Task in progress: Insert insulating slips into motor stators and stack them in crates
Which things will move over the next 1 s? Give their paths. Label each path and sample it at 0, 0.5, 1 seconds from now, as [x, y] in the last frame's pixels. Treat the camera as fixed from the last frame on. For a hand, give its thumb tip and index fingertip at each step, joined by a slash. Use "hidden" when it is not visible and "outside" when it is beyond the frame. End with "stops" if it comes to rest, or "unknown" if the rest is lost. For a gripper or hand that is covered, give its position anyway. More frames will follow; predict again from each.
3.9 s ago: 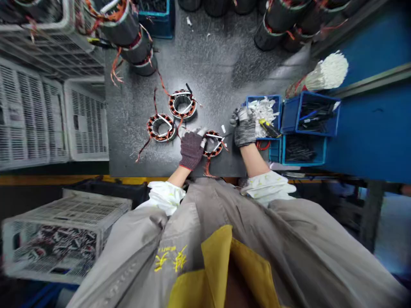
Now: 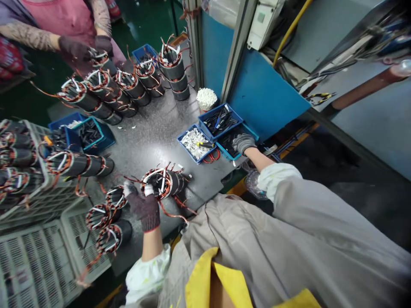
left hand: [148, 187]/[129, 182] [154, 178]/[154, 174] [154, 178]/[154, 175]
right hand: [234, 146]/[235, 147] [192, 158]/[193, 161] [169, 164]/[170, 164]

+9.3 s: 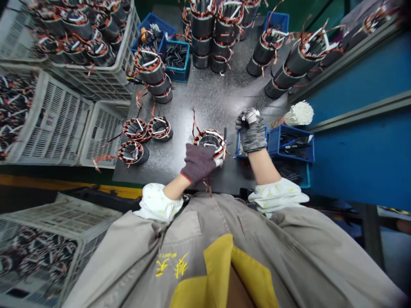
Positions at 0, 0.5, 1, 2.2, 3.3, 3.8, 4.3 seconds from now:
copper-wound motor stator: [210, 146] [172, 149] stops
copper-wound motor stator: hidden [208, 154] [210, 154] [210, 153] [209, 154] [205, 140] [187, 128]
left hand: [221, 159]/[214, 157] [183, 154]/[179, 151] [211, 161]/[210, 146] [202, 153]/[198, 143] [208, 147]/[207, 143] [207, 144]/[204, 139] [200, 152]/[205, 148]
right hand: [245, 106]/[243, 122] [213, 161]/[213, 159] [217, 162]/[213, 158] [215, 151]/[212, 151] [199, 121]/[202, 126] [233, 133]/[231, 136] unknown

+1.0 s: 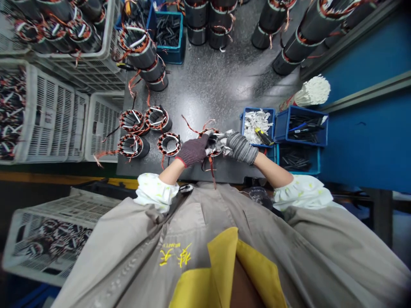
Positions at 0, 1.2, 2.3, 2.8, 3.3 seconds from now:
copper-wound motor stator: [211, 144] [212, 142] [211, 144] [205, 129] [185, 117]
left hand: [213, 151]/[211, 135] [203, 143]/[198, 132] [209, 136]/[208, 132] [208, 133]/[204, 128] [201, 142]/[206, 137]
right hand: [220, 151]/[215, 147] [217, 140]/[214, 140] [198, 108]/[202, 113] [236, 119]/[234, 123] unknown

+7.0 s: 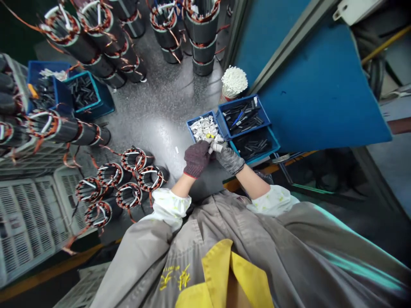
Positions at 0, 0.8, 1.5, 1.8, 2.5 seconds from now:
left hand: [208, 146]/[207, 141] [190, 142]/[188, 132] unknown
right hand: [204, 144]/[199, 143] [230, 143]/[228, 144] [244, 121]/[239, 119] [239, 124]/[242, 121] [133, 228]/[152, 223]

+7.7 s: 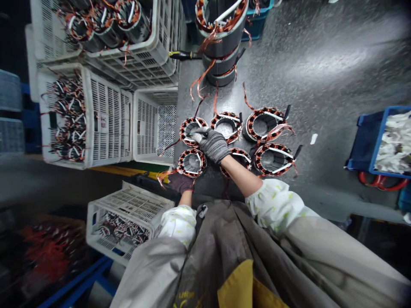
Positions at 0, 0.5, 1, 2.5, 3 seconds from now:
right hand: [193, 135]/[192, 132] [197, 163]/[195, 161] [194, 169]/[194, 165] unknown

